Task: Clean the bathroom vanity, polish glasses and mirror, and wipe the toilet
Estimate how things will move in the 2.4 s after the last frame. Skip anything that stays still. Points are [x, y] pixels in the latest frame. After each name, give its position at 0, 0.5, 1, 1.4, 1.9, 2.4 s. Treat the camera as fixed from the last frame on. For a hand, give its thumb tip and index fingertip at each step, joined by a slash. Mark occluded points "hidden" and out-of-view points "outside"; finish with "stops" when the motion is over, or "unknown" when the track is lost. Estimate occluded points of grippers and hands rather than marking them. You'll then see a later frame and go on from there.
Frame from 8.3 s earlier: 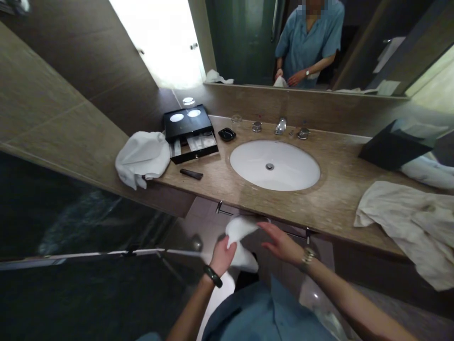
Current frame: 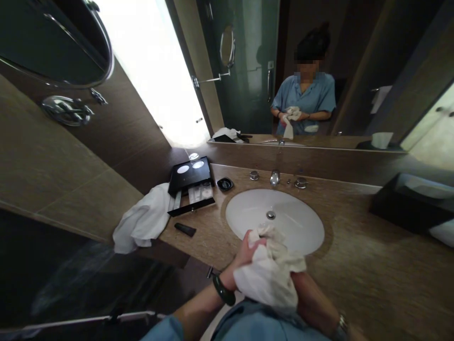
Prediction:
cream polishing cloth: [270, 270] [265, 271] [249, 275] [219, 245] [209, 240] [202, 256]
clear drinking glass: hidden [258, 236] [241, 232] [230, 230] [212, 212] [208, 219]
left hand: [265, 241]/[261, 236] [247, 245]/[245, 230] [242, 270]/[246, 259] [219, 222]/[223, 225] [201, 216]/[205, 208] [202, 202]/[210, 201]
right hand: [276, 265]/[259, 260] [262, 250]/[253, 248] [240, 290]/[233, 276] [213, 251]/[210, 244] [216, 216]/[208, 218] [206, 226]/[201, 220]

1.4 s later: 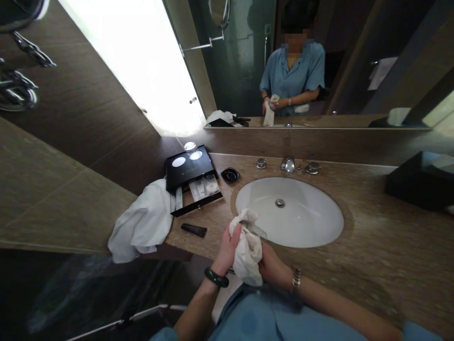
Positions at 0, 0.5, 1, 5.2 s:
cream polishing cloth: [246, 249] [241, 250] [232, 268] [207, 216]
clear drinking glass: [255, 230] [234, 213] [230, 222] [168, 155]
clear drinking glass: [191, 149] [191, 149] [191, 149] [194, 192]
left hand: [240, 223]/[242, 224] [221, 219]/[219, 207] [221, 203]/[226, 199] [190, 184]/[199, 180]
right hand: [242, 260]/[237, 251] [245, 221]/[231, 222] [230, 231]/[220, 224] [198, 203]/[194, 202]

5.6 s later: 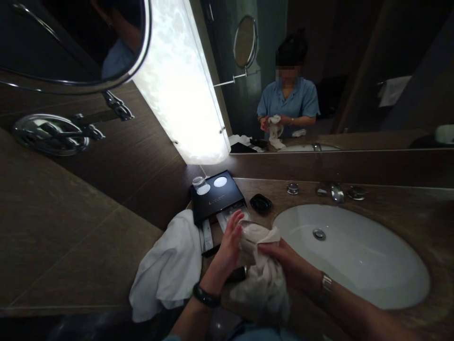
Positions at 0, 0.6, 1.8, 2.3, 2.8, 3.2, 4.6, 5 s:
cream polishing cloth: [264, 275] [263, 278] [280, 244] [266, 239] [270, 249] [265, 252] [299, 285] outside
clear drinking glass: [250, 237] [251, 235] [246, 181] [246, 212] [252, 227] [245, 245] [215, 175] [219, 174]
left hand: [242, 220]/[247, 216] [247, 219]/[248, 219] [233, 178]/[243, 183] [244, 210]/[247, 212] [250, 219]/[250, 219] [237, 232]/[248, 237] [226, 178]/[215, 172] [256, 195]/[252, 192]
right hand: [255, 246]/[244, 237] [250, 253]/[240, 241] [279, 236]/[276, 228] [258, 194]/[260, 203] [249, 224]/[254, 222] [250, 231]/[252, 235] [301, 285]/[289, 264] outside

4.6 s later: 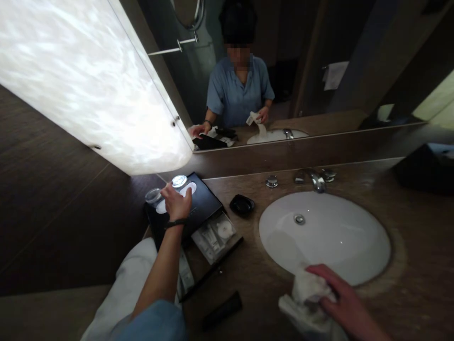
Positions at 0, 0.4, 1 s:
cream polishing cloth: [309, 301] outside outside
left hand: [196, 186]/[178, 181] [237, 197]/[231, 193] [259, 198]/[260, 195]
right hand: [308, 295]/[290, 274] outside [428, 269]/[408, 256]

